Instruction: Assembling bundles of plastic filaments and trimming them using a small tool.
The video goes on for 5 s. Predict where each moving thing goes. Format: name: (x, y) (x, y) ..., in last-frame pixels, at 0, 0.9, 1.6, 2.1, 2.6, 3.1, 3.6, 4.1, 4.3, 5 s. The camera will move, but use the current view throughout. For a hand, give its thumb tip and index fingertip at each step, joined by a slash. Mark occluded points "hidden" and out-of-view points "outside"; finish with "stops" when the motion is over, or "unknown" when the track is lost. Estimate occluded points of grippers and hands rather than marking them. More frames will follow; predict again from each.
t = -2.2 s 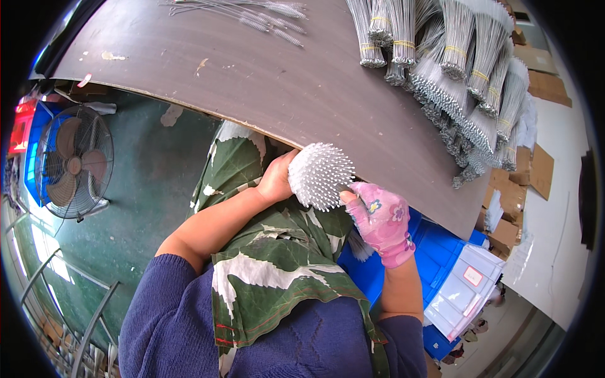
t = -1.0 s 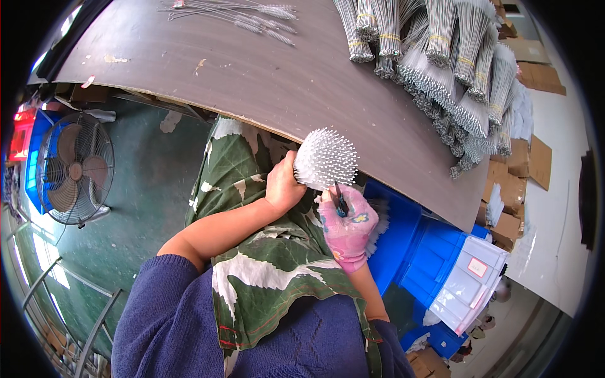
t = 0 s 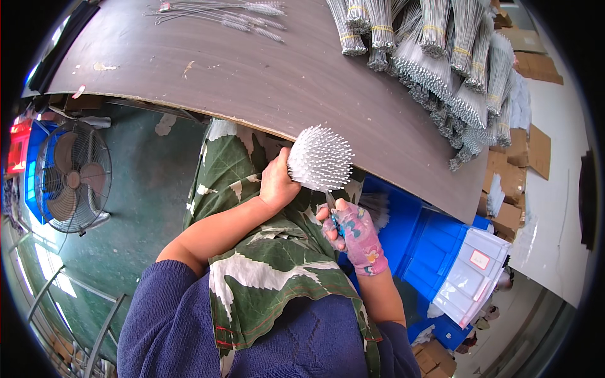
small blue-handled snips: (334, 212) (342, 194) hidden hidden hidden hidden hidden (346, 188) (358, 178) (348, 175)
right hand: (342, 198)/(321, 216) (343, 189)/(349, 206) (336, 191)/(344, 200) (339, 188)/(347, 207) (334, 186)/(347, 199) (328, 185)/(344, 202) (328, 185)/(342, 207) (342, 177)/(346, 205) (362, 171)/(360, 197) (347, 182)/(354, 186)

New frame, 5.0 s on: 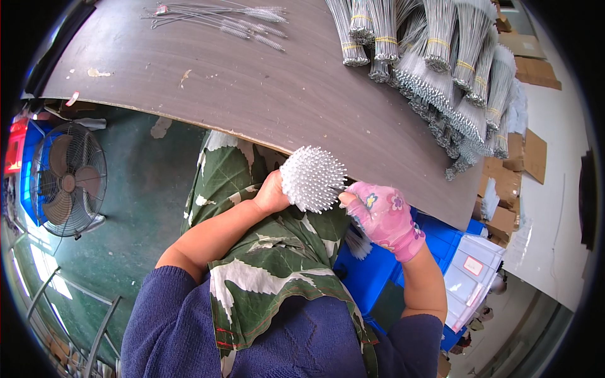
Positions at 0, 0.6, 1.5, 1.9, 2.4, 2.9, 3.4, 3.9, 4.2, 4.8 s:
bundle of white-bristled wire brushes: (312, 179) (314, 179) (315, 180) (318, 181) (329, 178) (356, 189) stops
small blue-handled snips: (347, 190) (344, 190) (348, 193) (348, 190) (391, 189) (495, 286) (377, 222) (371, 219) stops
single thin wire brush: hidden hidden hidden hidden (343, 185) (440, 275) (350, 210) stops
left hand: (306, 190)/(309, 176) (307, 191)/(309, 174) (309, 198)/(313, 181) (313, 202)/(312, 181) (319, 217)/(315, 182) (297, 194)/(292, 170) (361, 216)/(360, 223) (358, 215)/(366, 206) stops
right hand: (345, 198)/(352, 201) (342, 194)/(354, 202) (347, 201)/(355, 199) (345, 195)/(359, 198) (387, 179)/(376, 191) (500, 294)/(471, 273) (387, 230)/(371, 214) (379, 221)/(368, 212) (373, 218)/(374, 207) (373, 220)/(372, 210)

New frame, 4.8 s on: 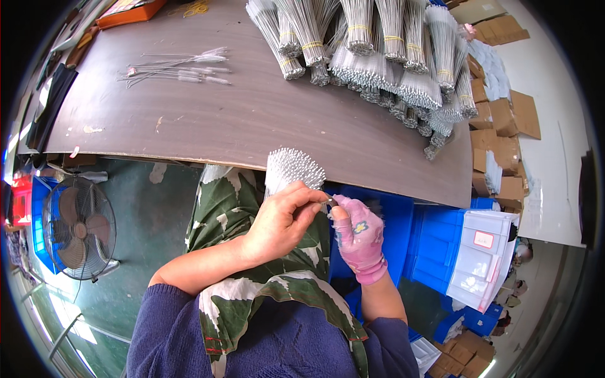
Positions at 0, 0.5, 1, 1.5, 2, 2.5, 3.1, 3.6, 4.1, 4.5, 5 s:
bundle of white-bristled wire brushes: (293, 174) (293, 174) (293, 174) (293, 174) (290, 185) (281, 180) (282, 184) (288, 194) (288, 197) (287, 196) (280, 186)
small blue-handled snips: (333, 205) (333, 214) (347, 216) (343, 208) (341, 208) (390, 155) (347, 186) (330, 183) (306, 170) (289, 170) (406, 90)
single thin wire brush: (317, 204) (317, 207) (235, 166) (148, 85) stops
left hand: (315, 207)/(322, 200) (316, 208)/(322, 204) (258, 152)/(269, 142) (197, 90)/(199, 74) (281, 231)/(257, 184) (284, 217)/(288, 201) (285, 220)/(280, 188) (284, 208)/(282, 198) (282, 208)/(280, 197) (284, 210)/(284, 200) (284, 225)/(281, 205)
right hand: (335, 208)/(335, 200) (341, 207)/(323, 218) (337, 217)/(345, 217) (334, 202)/(326, 207) (335, 204)/(328, 210) (379, 145)/(375, 145) (331, 191)/(327, 184) (319, 188)/(316, 183) (298, 175)/(295, 167) (293, 172)/(288, 161) (409, 70)/(401, 71)

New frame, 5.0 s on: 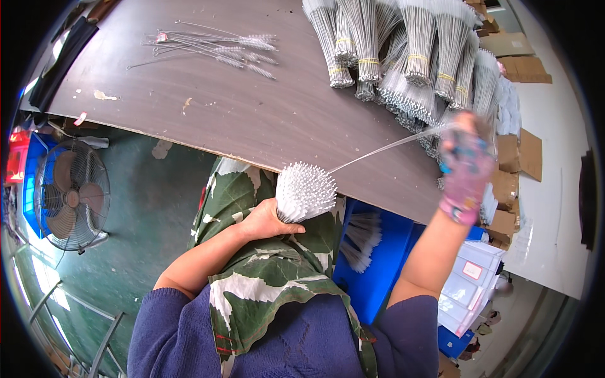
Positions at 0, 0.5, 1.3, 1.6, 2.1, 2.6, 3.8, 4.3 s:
small blue-handled snips: (456, 140) (342, 219) (322, 241) (322, 243) (387, 230) (342, 233) (328, 253) (324, 256)
single thin wire brush: (393, 145) (307, 214) (305, 231) (305, 231) (299, 238) (302, 240) (273, 253) (267, 250)
left hand: (302, 232)/(300, 210) (306, 216)/(310, 208) (307, 230)/(316, 229) (307, 232)/(312, 230) (303, 239)/(304, 237) (309, 241)/(306, 239) (311, 249)/(315, 246) (309, 252)/(316, 248)
right hand: (464, 124)/(456, 120) (321, 223)/(322, 213) (325, 239)/(312, 253) (327, 240)/(313, 255) (387, 227)/(371, 233) (322, 237)/(319, 225) (336, 251)/(325, 262) (333, 253)/(326, 260)

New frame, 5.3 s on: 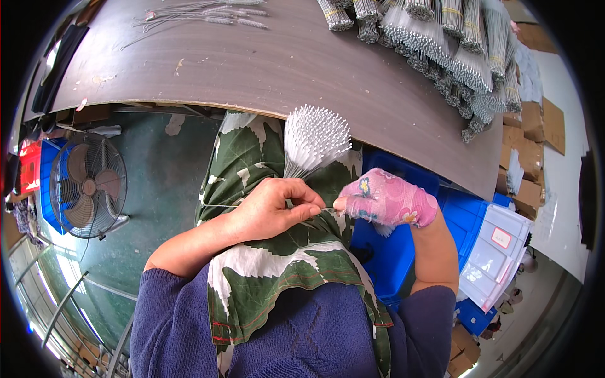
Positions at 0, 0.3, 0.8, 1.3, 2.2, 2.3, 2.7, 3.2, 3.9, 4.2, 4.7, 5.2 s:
small blue-handled snips: (337, 208) (341, 184) (329, 183) (329, 180) (324, 172) (325, 167) (312, 100) (283, 83) (285, 107) (303, 104) (297, 138) (286, 134)
single thin wire brush: (268, 207) (283, 196) (299, 186) (298, 184) (256, 113) (256, 110) (244, 90) (237, 88) (253, 116) (258, 122) (208, 154) (207, 157)
left hand: (316, 211)/(320, 207) (315, 199)/(322, 195) (312, 185)/(318, 181) (310, 184)/(317, 178) (251, 115)/(259, 108) (251, 113)/(259, 106) (237, 94)/(250, 89) (227, 92)/(242, 82) (256, 111)/(269, 105) (259, 118)/(270, 115) (273, 144)/(282, 138) (262, 142)/(271, 134)
right hand: (341, 207)/(347, 214) (347, 180)/(343, 191) (334, 192)/(336, 181) (333, 187)/(338, 175) (328, 173)/(318, 169) (329, 170)/(319, 165) (316, 107)/(309, 99) (291, 70)/(285, 101) (291, 100)/(319, 117) (300, 96)/(323, 117) (296, 129)/(329, 141) (293, 131)/(312, 123)

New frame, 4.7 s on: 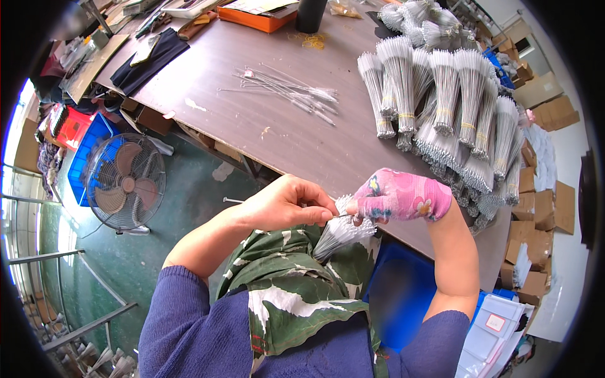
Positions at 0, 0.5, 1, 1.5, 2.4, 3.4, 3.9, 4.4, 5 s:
small blue-handled snips: (346, 215) (337, 211) (352, 185) (346, 188) (394, 242) (368, 256) (365, 249) stops
single thin wire brush: (282, 208) (275, 210) (293, 154) (290, 152) (297, 81) (299, 90) stops
left hand: (330, 215)/(334, 213) (319, 212)/(325, 209) (292, 160)/(301, 158) (287, 154)/(292, 151) (309, 99)/(315, 91) (330, 238)/(334, 230) (334, 237)/(332, 225) (333, 238)/(328, 224) (331, 239)/(327, 225)
right hand: (349, 209)/(364, 221) (343, 210)/(354, 208) (354, 165)/(338, 193) (353, 160)/(329, 194) (397, 219)/(388, 220) (362, 251)/(356, 247) (369, 242)/(361, 257) (364, 245)/(354, 261) (362, 244)/(353, 261)

